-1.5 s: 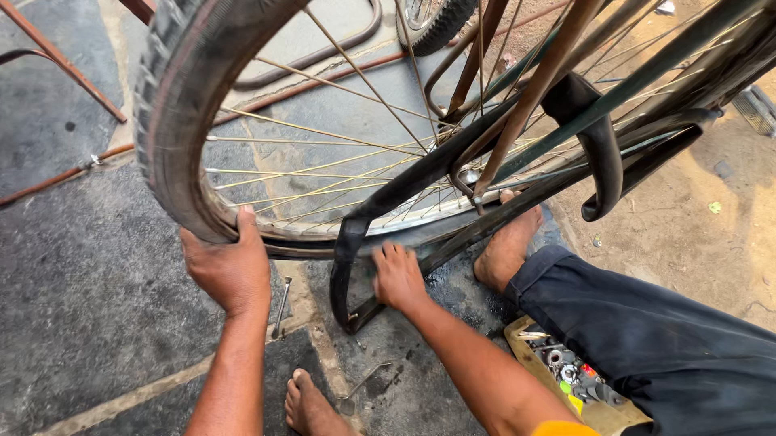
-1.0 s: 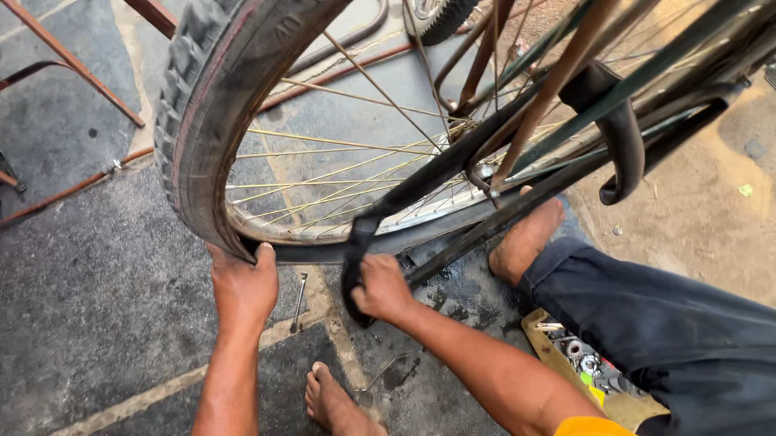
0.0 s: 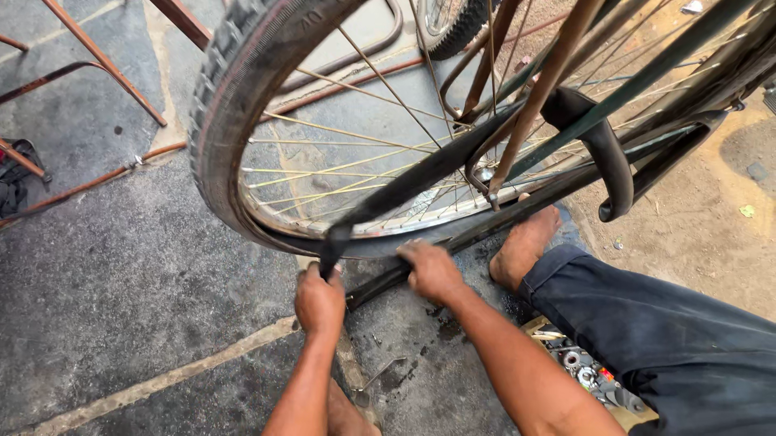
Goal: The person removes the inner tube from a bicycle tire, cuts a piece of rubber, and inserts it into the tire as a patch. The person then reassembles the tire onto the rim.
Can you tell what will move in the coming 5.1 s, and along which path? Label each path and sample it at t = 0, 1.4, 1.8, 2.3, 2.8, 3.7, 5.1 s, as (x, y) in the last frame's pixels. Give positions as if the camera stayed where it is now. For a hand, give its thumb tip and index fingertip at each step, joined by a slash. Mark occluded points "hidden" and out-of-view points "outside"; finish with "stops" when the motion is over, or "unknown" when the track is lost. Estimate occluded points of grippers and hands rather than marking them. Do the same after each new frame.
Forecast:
black rubber inner tube: (418, 179) (394, 96) (393, 110) (410, 128) (408, 130) (398, 130) (401, 163)
spoked bicycle wheel with treaded tire: (412, 133) (419, 136) (425, 129) (429, 133) (434, 132) (432, 127) (415, 136)
left hand: (341, 267)/(317, 270) (281, 189)/(227, 201) (279, 268)/(309, 227) (288, 250)/(290, 236) (280, 267)/(282, 238) (293, 269)/(290, 240) (284, 224)/(272, 221)
right hand: (416, 277)/(405, 250) (348, 239)/(351, 227) (354, 256)/(352, 232) (364, 269)/(348, 242) (329, 267)/(316, 237) (302, 227)/(301, 200) (307, 232)/(312, 224)

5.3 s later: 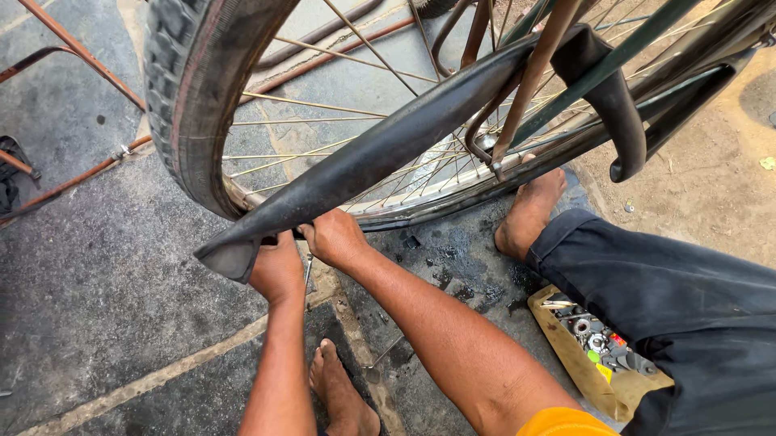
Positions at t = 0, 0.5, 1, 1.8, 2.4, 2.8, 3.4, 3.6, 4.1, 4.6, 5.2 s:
black rubber inner tube: (388, 145) (399, 165) (379, 258) (258, 309) (258, 309) (346, 335) (344, 342) (289, 378) (284, 377) (298, 373) (293, 366)
spoked bicycle wheel with treaded tire: (400, 119) (413, 120) (407, 119) (401, 132) (420, 117) (437, 111) (433, 107) (426, 112) (421, 111) (417, 116) (418, 122)
left hand: (280, 222)/(261, 224) (288, 234)/(286, 227) (258, 221)/(233, 228) (257, 177)/(299, 168) (229, 158)/(282, 159) (239, 166)/(286, 183) (239, 171)/(285, 181) (239, 172)/(280, 193) (237, 173)/(278, 194) (235, 175)/(277, 192) (231, 174)/(270, 198)
right hand: (304, 228)/(306, 217) (297, 233)/(295, 208) (269, 206)/(277, 198) (353, 297)/(345, 290) (318, 276)/(316, 261) (312, 206)/(315, 203) (309, 207)/(312, 202) (297, 211)/(300, 205) (288, 209)/(291, 210) (298, 210)/(297, 205) (316, 210)/(311, 220)

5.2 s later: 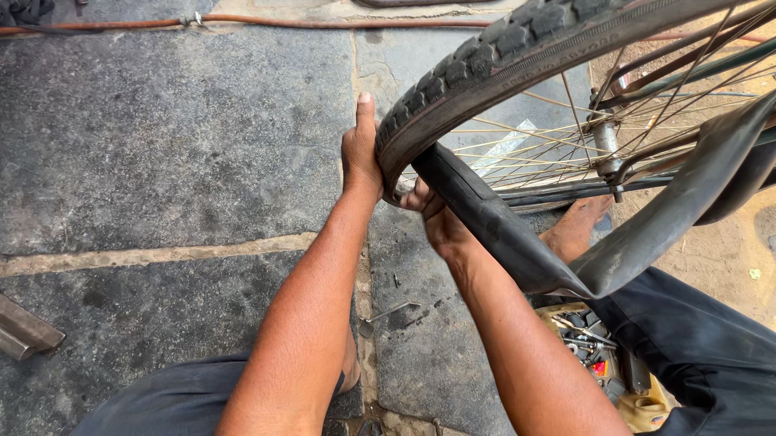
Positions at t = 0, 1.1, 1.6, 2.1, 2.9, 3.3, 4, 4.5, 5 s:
black rubber inner tube: (600, 269) (619, 273) (616, 272) (654, 277) (557, 233) (613, 258) (738, 149) outside outside
spoked bicycle wheel with treaded tire: (570, 127) (577, 122) (579, 121) (580, 118) (577, 116) (615, 123) (703, 122) (632, 111) (598, 105)
left hand: (362, 97)/(382, 136) (359, 107)/(386, 143) (360, 111)/(383, 143) (352, 112)/(383, 138) (332, 115)/(358, 121) outside/(399, 71) (716, 90)/(756, 27) (535, 231)/(582, 205) (406, 250)/(411, 232)
right hand: (435, 165)/(424, 173) (437, 184)/(437, 200) (415, 188)/(414, 197) (425, 190)/(423, 204) (560, 201)/(566, 201) (544, 214)/(555, 218) outside (572, 218)/(586, 203) (580, 210)/(598, 204)

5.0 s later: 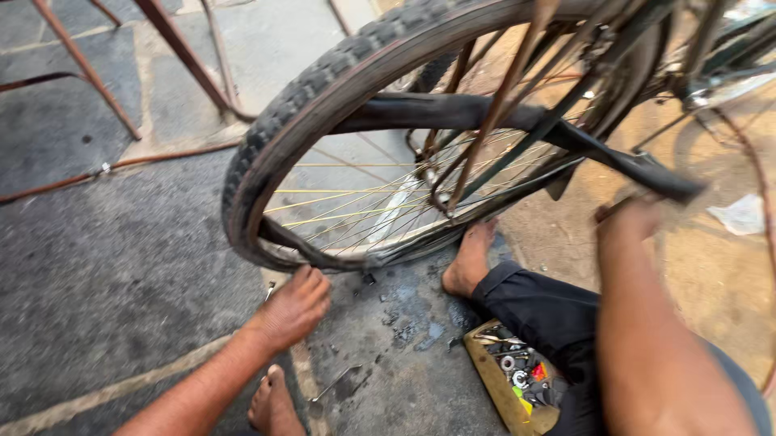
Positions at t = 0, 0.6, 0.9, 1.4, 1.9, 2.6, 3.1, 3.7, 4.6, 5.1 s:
black rubber inner tube: (497, 113) (474, 120) (464, 112) (469, 124) (487, 113) (476, 127) (465, 116) (454, 119) (453, 121) (442, 116)
spoked bicycle wheel with treaded tire: (424, 151) (416, 159) (415, 158) (410, 162) (420, 162) (403, 174) (413, 167) (405, 176) (404, 173) (394, 169)
left hand: (316, 312)/(319, 294) (271, 279)/(273, 264) (276, 275)/(278, 266) (270, 280)/(276, 264) (319, 289)/(288, 294) (298, 281)/(295, 274) (281, 292)/(306, 254) (252, 260)/(288, 235) (265, 258)/(265, 250) (247, 274)/(270, 240)
right hand: (477, 227)/(490, 217) (368, 282)/(366, 269) (351, 300)/(356, 286) (356, 300)/(344, 277) (345, 290)/(337, 269) (345, 302)/(345, 273) (336, 292)/(341, 268) (329, 278)/(330, 274) (338, 311)/(335, 281) (336, 285)/(330, 264)

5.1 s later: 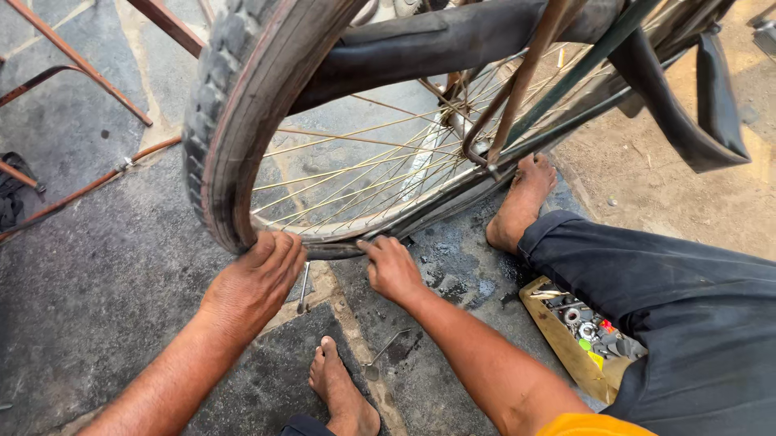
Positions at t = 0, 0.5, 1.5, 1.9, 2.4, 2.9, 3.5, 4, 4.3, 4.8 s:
black rubber inner tube: (473, 36) (487, 34) (481, 28) (492, 18) (495, 32) (502, 18) (640, 22) (661, 29) (706, 105) (692, 93)
spoked bicycle wheel with treaded tire: (418, 121) (416, 119) (406, 123) (419, 119) (429, 120) (439, 112) (457, 92) (446, 90) (434, 109) (434, 113)
left hand: (268, 278)/(285, 236) (290, 271)/(285, 248) (312, 266)/(300, 253) (315, 267)/(308, 246) (325, 292)/(313, 264) (221, 224)/(222, 192) (251, 126)/(246, 150) (293, 185)/(189, 133) (268, 193)/(215, 194) (274, 210)/(239, 220)
right hand: (372, 260)/(362, 238) (342, 269)/(327, 243) (377, 272)/(377, 239) (383, 258)/(369, 234) (360, 258)/(345, 240) (352, 259)/(338, 236) (309, 264)/(312, 255) (384, 221)/(382, 206) outside outside

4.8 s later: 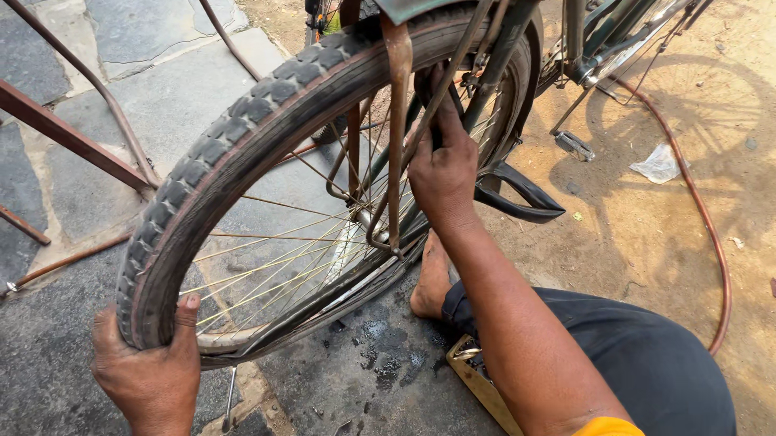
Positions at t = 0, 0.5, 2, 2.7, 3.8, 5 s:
black rubber inner tube: (491, 182) (496, 180) (521, 141) (346, 278) (338, 288) (275, 290)
spoked bicycle wheel with treaded tire: (346, 200) (346, 205) (328, 194) (322, 196) (325, 201) (312, 218)
left hand: (193, 300)/(156, 315) (204, 320)/(159, 314) (196, 214)/(116, 151) (216, 345)/(116, 323) (263, 342)/(248, 337) (277, 329)/(260, 330)
right hand: (424, 121)/(437, 65) (436, 125)/(443, 92) (571, 109)/(565, 118) (360, 325)/(353, 303) (360, 323)/(341, 302) (331, 327)/(327, 300)

